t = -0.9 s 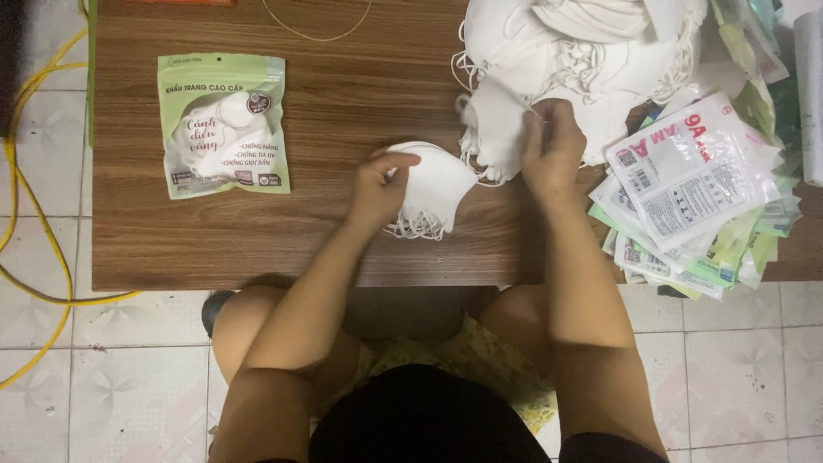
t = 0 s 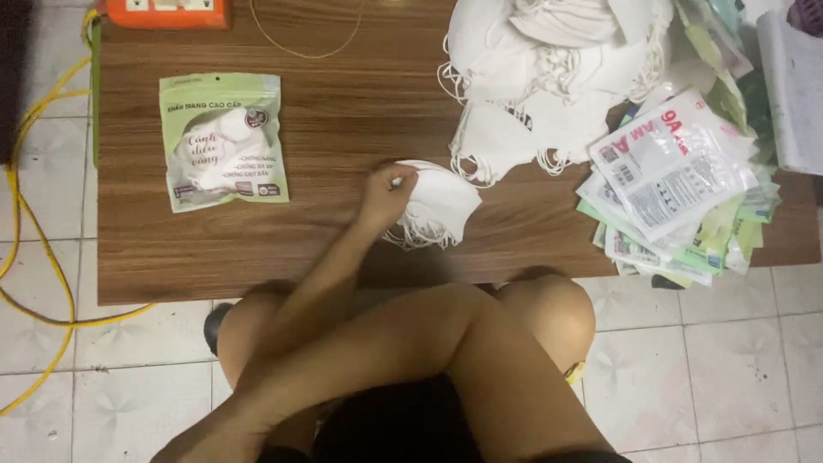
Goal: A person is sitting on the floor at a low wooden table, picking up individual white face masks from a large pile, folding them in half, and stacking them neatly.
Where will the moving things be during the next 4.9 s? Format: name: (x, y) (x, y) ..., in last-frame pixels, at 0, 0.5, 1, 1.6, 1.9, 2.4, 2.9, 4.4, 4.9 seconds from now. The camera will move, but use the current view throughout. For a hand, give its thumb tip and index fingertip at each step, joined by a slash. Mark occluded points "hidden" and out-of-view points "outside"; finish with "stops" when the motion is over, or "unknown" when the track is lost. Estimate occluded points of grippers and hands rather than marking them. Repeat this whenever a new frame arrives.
stack of folded white face masks: (438, 202) (437, 206) (431, 203) (432, 196) (433, 193) (424, 171) (435, 186) (429, 189) (418, 189)
white face mask: (495, 139) (495, 139) (495, 139) (495, 139) (495, 141) (499, 148) (452, 185) (432, 184) hidden
white face mask: hidden hidden hidden hidden hidden hidden (496, 127) (496, 127) (467, 164)
left hand: (413, 177)/(417, 172) (413, 179)/(417, 175) (407, 176)/(409, 172) (408, 176)/(411, 169) (403, 168)/(409, 159) (390, 153)/(396, 145) (410, 161)/(420, 154) (400, 166)/(403, 155) (400, 165)/(402, 154)
right hand: (304, 352)/(254, 313) (280, 422)/(234, 404) outside (504, 157)/(525, 130) (512, 148)/(526, 125) (536, 126)/(538, 119) (470, 157)/(470, 152) (509, 150)/(521, 132) (482, 154)/(489, 146)

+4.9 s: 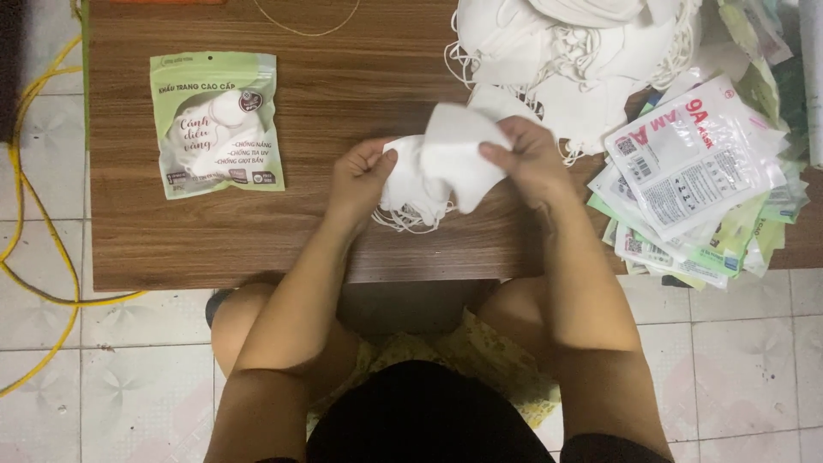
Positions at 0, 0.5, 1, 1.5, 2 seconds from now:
white face mask: (463, 154) (431, 179) stops
white face mask: (499, 105) (499, 105) (499, 105) (491, 123) (503, 106)
right hand: (480, 144)/(488, 135) (442, 172)/(448, 160) (505, 142)/(527, 111) (503, 140)/(523, 119) (530, 106)/(541, 101)

